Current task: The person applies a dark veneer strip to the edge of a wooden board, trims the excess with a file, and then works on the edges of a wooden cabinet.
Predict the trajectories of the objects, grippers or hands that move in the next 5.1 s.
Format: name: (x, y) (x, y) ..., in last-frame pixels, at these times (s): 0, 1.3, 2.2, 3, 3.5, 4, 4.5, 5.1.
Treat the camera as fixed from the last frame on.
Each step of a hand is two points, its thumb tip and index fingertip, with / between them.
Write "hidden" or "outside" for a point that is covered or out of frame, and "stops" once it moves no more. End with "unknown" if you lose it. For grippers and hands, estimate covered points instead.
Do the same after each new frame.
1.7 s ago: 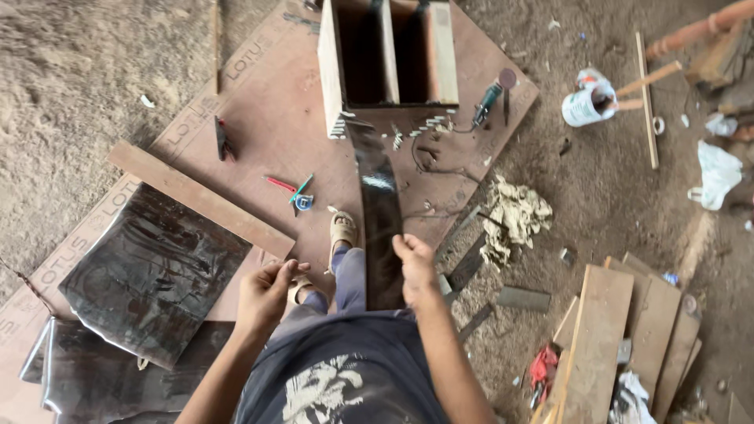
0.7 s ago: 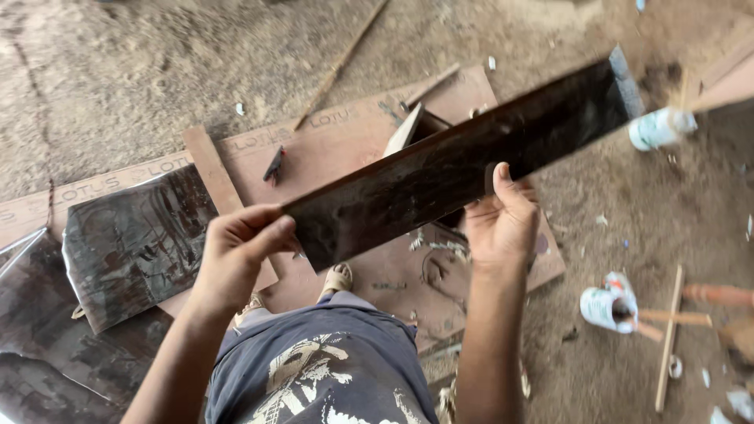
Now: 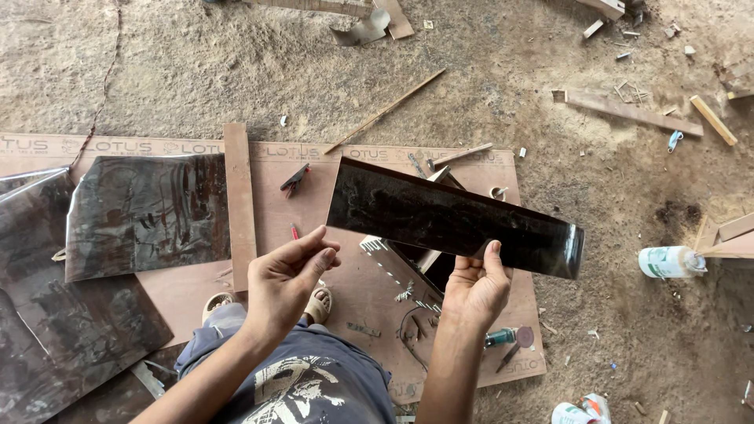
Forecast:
dark glossy veneer strip: (454, 218) (193, 239) (194, 242) stops
black hand plane with red knob: (295, 180) (295, 180) (295, 180) hidden hidden hidden (283, 203) (261, 251)
left hand: (327, 254)/(327, 230) (224, 248)/(235, 224) (240, 252)/(241, 238) (246, 252)/(247, 240) (246, 251)/(248, 240) (249, 244)/(247, 243) (246, 249)/(247, 247) (249, 252)/(251, 237)
right hand: (498, 243)/(498, 240) (264, 246)/(272, 241) (257, 244)/(258, 244) (257, 242)/(257, 242) (257, 243)/(257, 241) (290, 201)/(293, 201) (280, 209)/(283, 207) (263, 250)/(265, 249)

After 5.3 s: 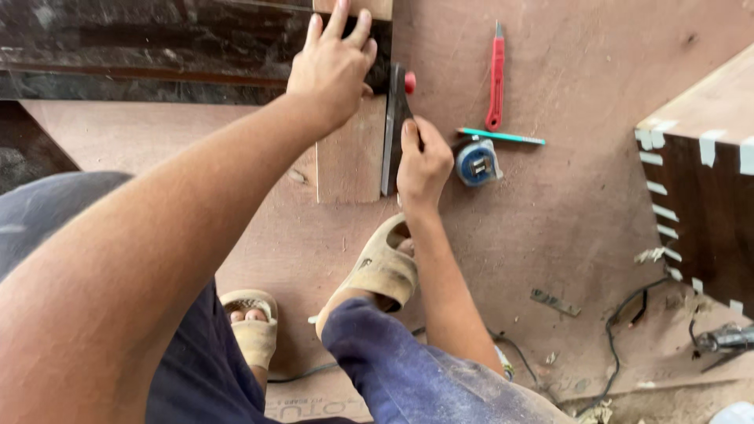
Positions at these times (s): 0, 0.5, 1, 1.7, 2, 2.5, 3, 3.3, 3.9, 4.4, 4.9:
dark glossy veneer strip: (183, 38) (195, 37) (208, 37) (212, 51) (215, 31) (209, 4) (202, 1) outside outside outside outside
black hand plane with red knob: (396, 125) (398, 37) (400, 63) (398, 52) (399, 157) (398, 120) (392, 108) (387, 123) (394, 153) (392, 146) (388, 129)
left hand: (368, 89)/(372, 38) (366, 95)/(370, 53) (366, 72)/(373, 48) (373, 55)/(363, 38) (366, 61)/(366, 43) (372, 60)/(368, 14) (376, 46)/(368, 36) (369, 33)/(362, 25) (379, 39)/(370, 31) (373, 48)/(367, 26) (364, 46)/(361, 45)
right hand: (411, 117)/(410, 113) (426, 11)/(421, 17) (428, 29)/(423, 35) (427, 20)/(420, 45) (413, 133)/(410, 133) (421, 95)/(416, 100) (428, 46)/(425, 50) (416, 71)/(415, 70) (418, 90)/(415, 90) (391, 97)/(407, 93) (420, 77)/(414, 83)

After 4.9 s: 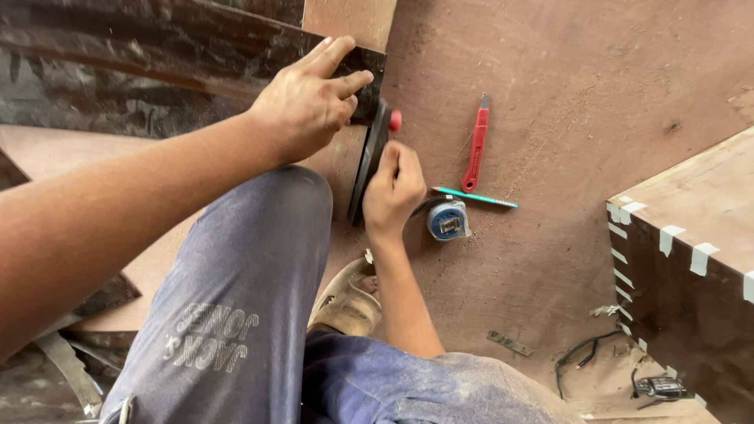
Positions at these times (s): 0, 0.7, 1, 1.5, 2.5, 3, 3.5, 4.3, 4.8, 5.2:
dark glossy veneer strip: (188, 47) (182, 46) (178, 50) (190, 52) (171, 50) (175, 52) (171, 56) (169, 55) (120, 36) (137, 52)
black hand plane with red knob: (372, 159) (372, 150) (373, 147) (373, 137) (364, 175) (362, 179) (362, 188) (406, 22) (438, 1) (438, 1)
left hand: (339, 115)/(337, 110) (351, 117)/(356, 107) (350, 120)/(351, 110) (344, 128)/(347, 114) (340, 131)/(343, 117) (339, 130)/(342, 117) (338, 135)/(346, 118) (340, 134)/(348, 119) (342, 131)/(351, 70) (351, 135)/(340, 52)
right hand: (392, 151)/(387, 152) (393, 141)/(390, 143) (394, 142)/(390, 146) (394, 134)/(390, 136) (391, 146)/(386, 149) (385, 154)/(380, 158) (384, 167)/(380, 168) (434, 13)/(425, 25) (431, 171)/(439, 154) (361, 283)/(365, 274)

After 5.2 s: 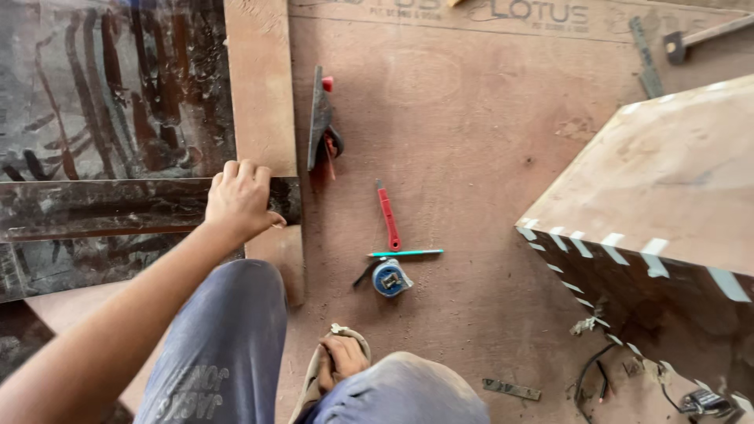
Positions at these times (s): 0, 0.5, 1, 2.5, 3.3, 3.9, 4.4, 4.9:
dark glossy veneer strip: (130, 207) (290, 261) hidden hidden hidden hidden hidden outside
left hand: (284, 224)/(263, 175) (321, 201)/(325, 164) unknown
right hand: (327, 345)/(328, 336) (318, 358)/(322, 345) outside unknown

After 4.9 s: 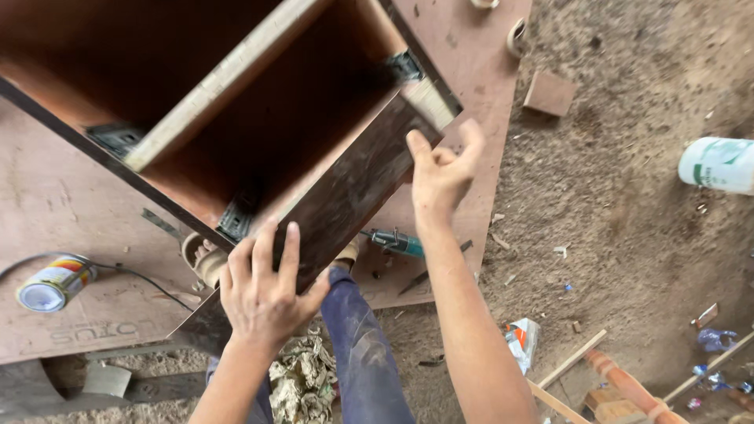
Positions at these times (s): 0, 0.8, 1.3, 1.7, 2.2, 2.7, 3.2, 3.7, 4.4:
dark glossy veneer strip: (324, 212) (325, 200) (332, 190) (332, 187) (336, 182) (322, 189) (319, 198) (327, 201) (308, 214)
left hand: (320, 267)/(285, 225) (402, 170)/(399, 141) (413, 161)/(405, 129) (417, 160)/(412, 119) (401, 151)/(434, 95) (411, 145)/(393, 95) (257, 261)/(216, 246) (227, 263)/(216, 258) (230, 258)/(221, 262)
right hand: (414, 134)/(454, 125) (435, 117)/(461, 124) (435, 119)/(453, 120) (436, 117)/(453, 117) (437, 140)/(451, 120) (439, 114)/(445, 121) (438, 110)/(434, 89) (449, 123)/(416, 104) (419, 130)/(410, 101)

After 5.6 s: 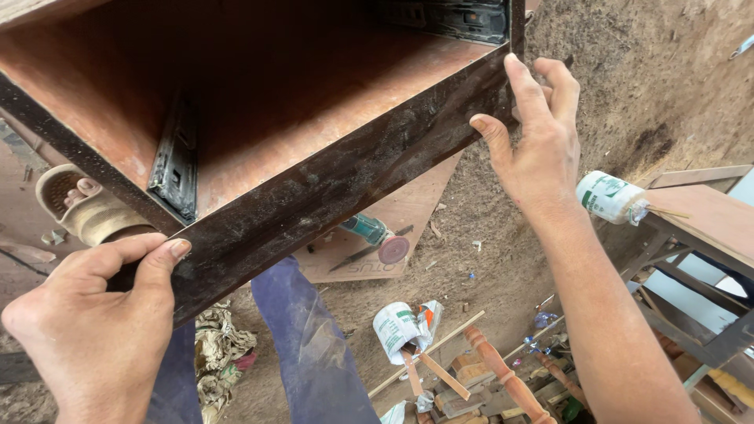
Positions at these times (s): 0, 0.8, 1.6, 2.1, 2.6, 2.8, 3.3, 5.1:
dark glossy veneer strip: (324, 188) (336, 184) (326, 188) (318, 189) (297, 197) (283, 218) (334, 196) (312, 196)
left hand: (172, 238)/(152, 237) (189, 250)/(141, 236) (449, 154)/(466, 100) (448, 156)/(466, 99) (445, 141)/(462, 97) (450, 152)/(458, 99) (155, 256)/(122, 245) (172, 237)/(160, 244)
right hand: (472, 121)/(515, 62) (494, 140)/(508, 53) (519, 137)/(518, 88) (521, 138)/(515, 78) (528, 21)/(549, 5) outside outside unknown

